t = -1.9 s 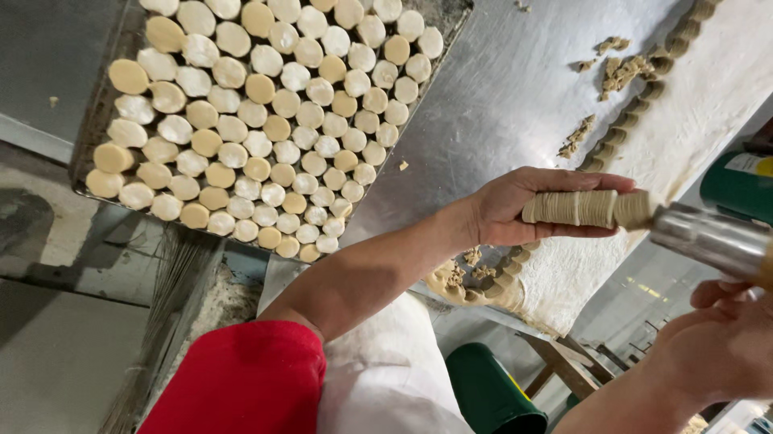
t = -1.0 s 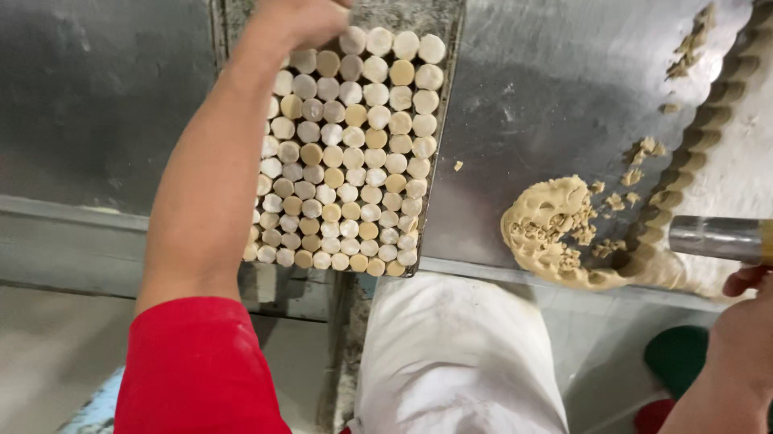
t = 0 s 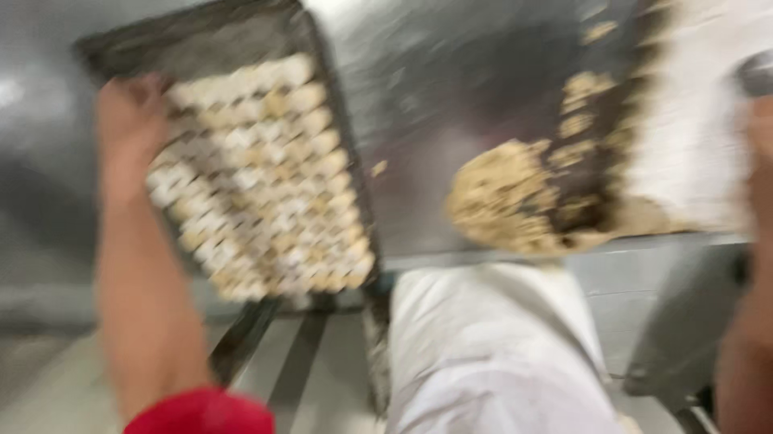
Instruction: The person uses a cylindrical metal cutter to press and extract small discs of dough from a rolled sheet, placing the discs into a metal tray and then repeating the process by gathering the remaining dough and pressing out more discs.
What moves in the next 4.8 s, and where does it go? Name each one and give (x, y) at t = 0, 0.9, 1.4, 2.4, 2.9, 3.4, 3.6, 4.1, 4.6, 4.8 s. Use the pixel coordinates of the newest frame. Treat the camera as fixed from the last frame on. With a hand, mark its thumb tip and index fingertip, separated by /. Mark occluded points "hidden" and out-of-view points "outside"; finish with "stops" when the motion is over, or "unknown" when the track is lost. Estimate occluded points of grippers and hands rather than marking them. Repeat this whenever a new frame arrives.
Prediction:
cylindrical metal cutter with yellow handle: hidden outside hidden hidden outside outside outside (509, 127) (639, 145) (647, 233)
stack of dough discs: hidden hidden hidden hidden hidden hidden hidden (467, 145) (373, 98) (124, 59)
bunch of dough scraps: hidden outside outside outside outside outside outside (571, 6) stops
left hand: (148, 82)/(152, 88) outside outside outside outside outside outside (481, 94)/(522, 64) (336, 81)/(357, 41) (166, 65)/(132, 38)

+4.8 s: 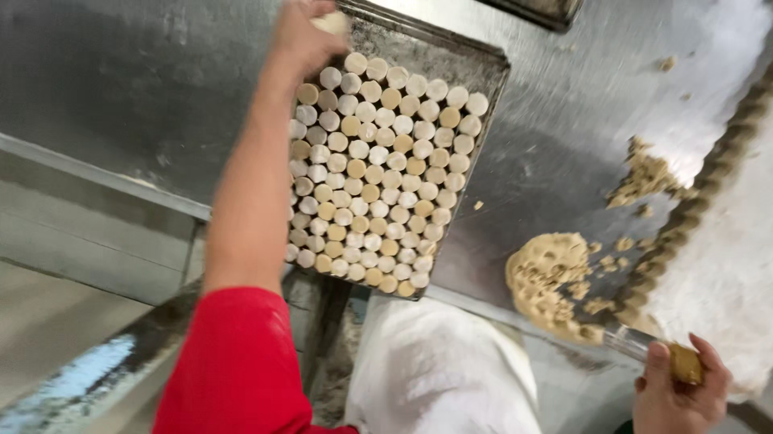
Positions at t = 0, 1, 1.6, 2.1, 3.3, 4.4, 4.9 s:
cylindrical metal cutter with yellow handle: (652, 351) (605, 381) outside (697, 344) (685, 325) (680, 300) (649, 315)
bunch of dough scraps: (646, 176) (646, 176) (613, 248) (587, 271) (604, 260) (604, 260) hidden
left hand: (358, 49)/(347, 16) (414, 64)/(423, 33) (641, 227)/(646, 218) (648, 296)/(652, 270) (626, 318)/(650, 302) (644, 306)/(651, 292) (628, 314)/(634, 287)
right hand: (657, 349)/(686, 346) (592, 381)/(617, 390) outside/(668, 427) (685, 346)/(703, 334) (676, 332)/(690, 322) (680, 302)/(700, 301) (651, 317)/(654, 304)

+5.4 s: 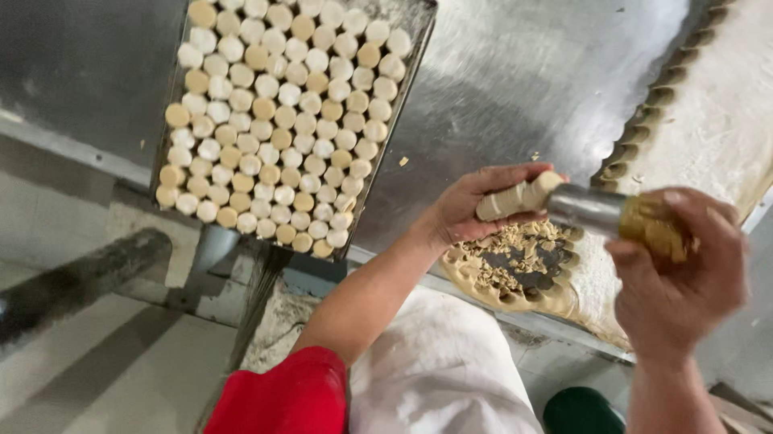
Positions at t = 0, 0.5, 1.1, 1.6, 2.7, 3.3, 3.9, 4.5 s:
cylindrical metal cutter with yellow handle: (616, 217) (572, 266) (585, 317) (604, 285) (616, 241) (631, 237) (593, 207) (622, 207)
stack of dough discs: (517, 198) outside outside hidden hidden hidden hidden hidden
left hand: (510, 172)/(541, 171) (405, 32)/(415, 2) (347, 14)/outside (516, 206)/(533, 202) (574, 236)/(593, 224) (581, 232)/(604, 220) (573, 232)/(570, 216) (497, 153)/(526, 155)
right hand: (604, 248)/(651, 209) (576, 270)/(597, 261) (572, 321)/(572, 321) (598, 287)/(616, 283) (611, 241)/(634, 238) (620, 237)/(639, 235) (593, 213)/(599, 208) (600, 238)/(657, 208)

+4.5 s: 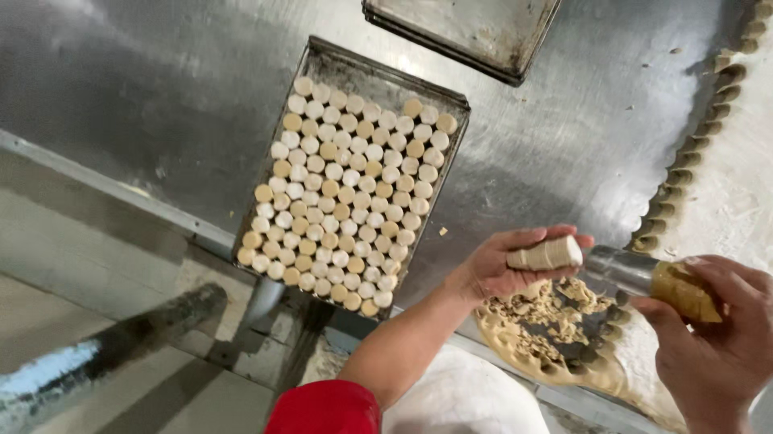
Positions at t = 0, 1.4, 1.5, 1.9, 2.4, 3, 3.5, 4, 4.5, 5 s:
cylindrical metal cutter with yellow handle: (652, 278) (678, 326) (681, 296) (672, 289) (692, 285) (667, 286) (677, 260) (590, 287) (635, 332) (600, 364)
stack of dough discs: hidden hidden hidden hidden hidden hidden hidden hidden (473, 149) (329, 86)
left hand: (531, 228)/(559, 229) (530, 223)/(543, 219) (600, 257)/(608, 253) (635, 294)/(637, 279) (634, 272)/(660, 264) (635, 267)/(643, 263) (648, 268)/(649, 258) (592, 263)/(612, 243) (466, 162)/(477, 138) (330, 98)/(339, 80)
right hand: (635, 307)/(685, 280) (667, 331)/(687, 324) (675, 302)/(696, 296) (659, 285)/(678, 286) (682, 286)/(699, 283) (664, 283)/(675, 275) (675, 258)/(688, 258) (598, 305)/(606, 280) (623, 344)/(654, 339) (589, 376)/(592, 382)

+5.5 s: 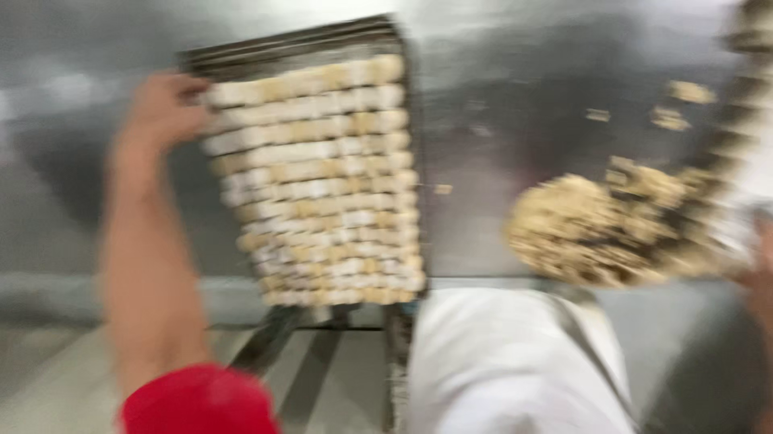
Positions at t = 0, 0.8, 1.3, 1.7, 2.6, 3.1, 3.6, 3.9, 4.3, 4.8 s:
cylindrical metal cutter with yellow handle: (761, 223) outside outside outside outside (667, 142) (750, 204) (734, 252) outside outside
stack of dough discs: hidden hidden hidden hidden hidden (588, 150) (450, 23) (356, 28) (309, 31) hidden
left hand: (204, 110)/(201, 82) (768, 54)/(767, 13) (763, 34)/outside (759, 23)/outside outside (612, 111)/(661, 75) (464, 44)/outside (372, 48)/(374, 15) (314, 57)/(314, 14) (694, 78)/(684, 14)
right hand: (721, 236)/(761, 220) outside outside outside outside (676, 162)/(692, 115) (747, 220)/outside (720, 272)/(766, 257) (772, 244)/(758, 244) outside

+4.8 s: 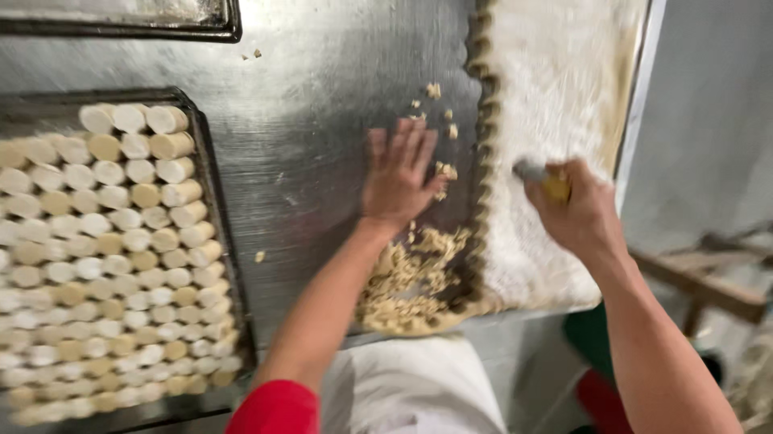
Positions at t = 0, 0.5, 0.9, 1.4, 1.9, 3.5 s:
cylindrical metal cutter with yellow handle: (541, 180) (520, 61) (510, 70) (517, 42) (532, 21) (510, 347)
left hand: (442, 166)/(426, 122) (493, 95)/(489, 68) (476, 80)/(480, 63) (484, 67)/(483, 50) (483, 39)/(501, 9) (98, 103)/(75, 56)
right hand: (530, 188)/(553, 170) (505, 71)/(532, 59) (498, 71)/(510, 55) (512, 38)/(524, 39) (526, 22)/(552, 3) (508, 343)/(525, 341)

